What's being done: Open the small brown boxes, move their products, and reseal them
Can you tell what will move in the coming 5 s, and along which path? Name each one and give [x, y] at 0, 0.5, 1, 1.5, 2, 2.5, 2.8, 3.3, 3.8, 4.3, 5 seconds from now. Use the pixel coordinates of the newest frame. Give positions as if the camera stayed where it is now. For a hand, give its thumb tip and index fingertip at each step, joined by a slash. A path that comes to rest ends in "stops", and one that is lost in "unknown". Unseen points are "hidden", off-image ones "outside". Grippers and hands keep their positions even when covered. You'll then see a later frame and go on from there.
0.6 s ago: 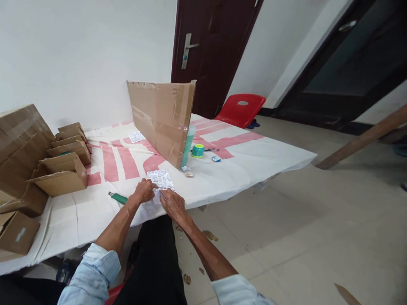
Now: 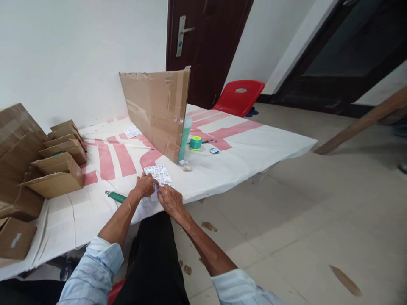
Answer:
small brown cardboard box: [15, 238] [15, 238] [15, 238] [15, 238] [15, 238] [15, 238] [15, 238] [15, 238] [15, 238] [20, 245] [98, 213]
green utility knife: [116, 197] [116, 197] [116, 197] [116, 197] [116, 197] [116, 197] [116, 197] [116, 197] [116, 197] [118, 211] [113, 213]
small white label sticker: hidden hidden hidden hidden hidden [146, 172] [130, 185] hidden hidden hidden hidden
left hand: [150, 187]/[159, 186] [150, 185]/[158, 186] [154, 183]/[157, 185] [154, 183]/[157, 185] [152, 182]/[155, 186] [143, 176]/[149, 176] [128, 187]/[134, 188] [99, 224]/[104, 223] [28, 272]/[26, 265] outside [56, 263]/[51, 228]
right hand: [160, 192]/[158, 191] [162, 191]/[158, 189] [164, 190]/[159, 187] [164, 189]/[159, 187] [163, 191]/[159, 190] [162, 196]/[159, 199] [161, 196]/[159, 201] [161, 198]/[158, 201] [157, 206]/[156, 204] [119, 214]/[121, 209] [104, 210]/[107, 206]

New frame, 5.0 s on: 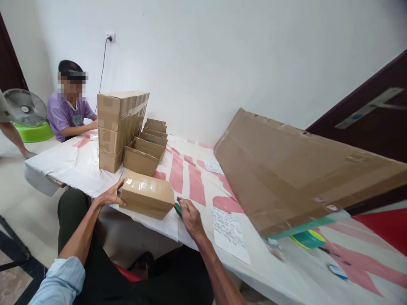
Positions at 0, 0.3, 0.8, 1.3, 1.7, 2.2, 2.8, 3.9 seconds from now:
small brown cardboard box: [148, 195] [157, 197] [155, 198] [159, 200] [159, 200] [149, 191] [143, 187] [159, 195]
green utility knife: [179, 209] [184, 216] [186, 216] stops
small white label sticker: hidden [130, 189] [143, 188] [148, 184] [141, 182] [134, 181] [135, 178] [139, 186]
left hand: [126, 204]/[131, 179] [134, 212]/[131, 179] [151, 215]/[143, 181] [156, 214]/[149, 181] [156, 215]/[149, 181] [141, 200]/[134, 175] [141, 197]/[136, 173] [143, 209]/[139, 180]
right hand: [179, 202]/[174, 199] [179, 211]/[179, 211] [151, 189]/[148, 191] [149, 191]/[152, 194] [150, 182]/[151, 189] [243, 226]/[239, 232] [224, 229]/[220, 232] [219, 241]/[213, 243]

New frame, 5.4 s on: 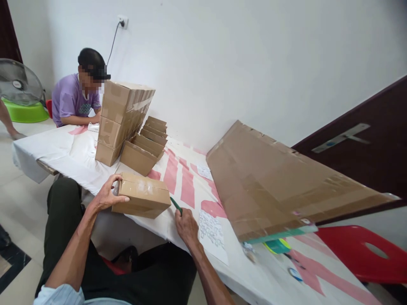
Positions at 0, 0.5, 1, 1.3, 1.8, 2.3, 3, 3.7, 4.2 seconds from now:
green utility knife: [177, 207] [149, 178] [143, 176] [141, 174] [195, 178] [174, 211] [179, 214] stops
left hand: [127, 199]/[124, 181] [128, 200]/[125, 179] [128, 201]/[126, 179] [128, 201]/[125, 179] [127, 200]/[127, 176] [127, 199]/[126, 167] stops
right hand: [179, 209]/[177, 211] [151, 179]/[148, 183] [144, 175]/[145, 180] [141, 174]/[144, 179] [197, 180]/[194, 182] [175, 193]/[170, 189] [155, 217]/[149, 208] [164, 194]/[166, 193] [155, 197]/[151, 196]

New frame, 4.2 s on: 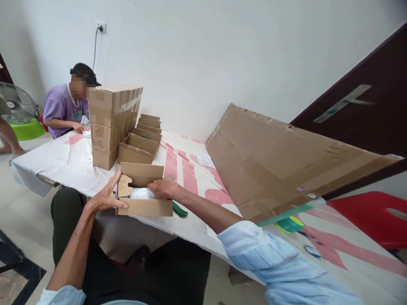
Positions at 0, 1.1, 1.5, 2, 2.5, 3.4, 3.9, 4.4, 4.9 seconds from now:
small brown cardboard box: [144, 193] [154, 196] [157, 192] [157, 192] [157, 192] [157, 192] [157, 192] [157, 192] [160, 188]
pink and white wipes pack: [142, 194] [170, 177] [165, 167] [148, 141] [146, 153] [172, 108] [159, 123] [143, 146] [135, 159]
left hand: [127, 206]/[121, 170] [136, 197]/[132, 166] [152, 175]/[143, 144] [141, 142]/[133, 128] [142, 160]/[139, 147] [151, 118]/[151, 108] unknown
right hand: [156, 196]/[152, 195] [181, 177]/[175, 168] [176, 164]/[170, 156] [161, 142]/[155, 140] [157, 148]/[149, 154] [183, 128]/[180, 116] [169, 139]/[167, 127] [171, 174]/[170, 168] [178, 177]/[171, 177]

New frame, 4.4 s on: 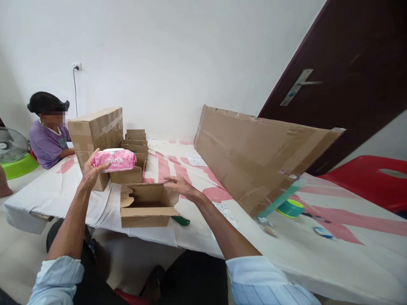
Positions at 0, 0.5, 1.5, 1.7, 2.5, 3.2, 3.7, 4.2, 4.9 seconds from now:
small brown cardboard box: [148, 206] [151, 205] [154, 215] [151, 221] [147, 230] [157, 234] stops
pink and white wipes pack: [128, 165] [126, 177] [133, 182] [133, 180] [140, 168] [138, 170] [138, 171] [138, 169] [139, 167]
open brown cardboard box: [128, 173] [128, 173] [128, 173] [128, 173] [128, 173] [128, 173] [137, 157] [134, 158] [130, 159]
right hand: [162, 186]/[161, 179] [168, 188]/[163, 189] [180, 187]/[164, 190] [179, 188]/[164, 192] [177, 188]/[163, 194] [168, 158]/[160, 161] [143, 145]/[141, 151] unknown

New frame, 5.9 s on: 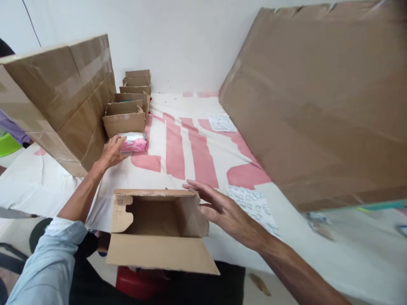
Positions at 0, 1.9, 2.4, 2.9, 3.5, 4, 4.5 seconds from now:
small brown cardboard box: [160, 226] [147, 216] [168, 213] [170, 218] [146, 175] [114, 162] hidden
pink and white wipes pack: [133, 143] outside outside outside outside hidden hidden
left hand: [126, 156]/[127, 138] [81, 238]/[94, 208] [130, 284]/[118, 216] [136, 270]/[122, 215] [139, 229]/[132, 207] [138, 197]/[134, 181] unknown
right hand: [198, 205]/[186, 181] [188, 242]/[184, 214] [217, 235]/[222, 235] [210, 239]/[202, 229] [174, 179]/[177, 184] [149, 168]/[149, 168] [186, 213]/[187, 209]

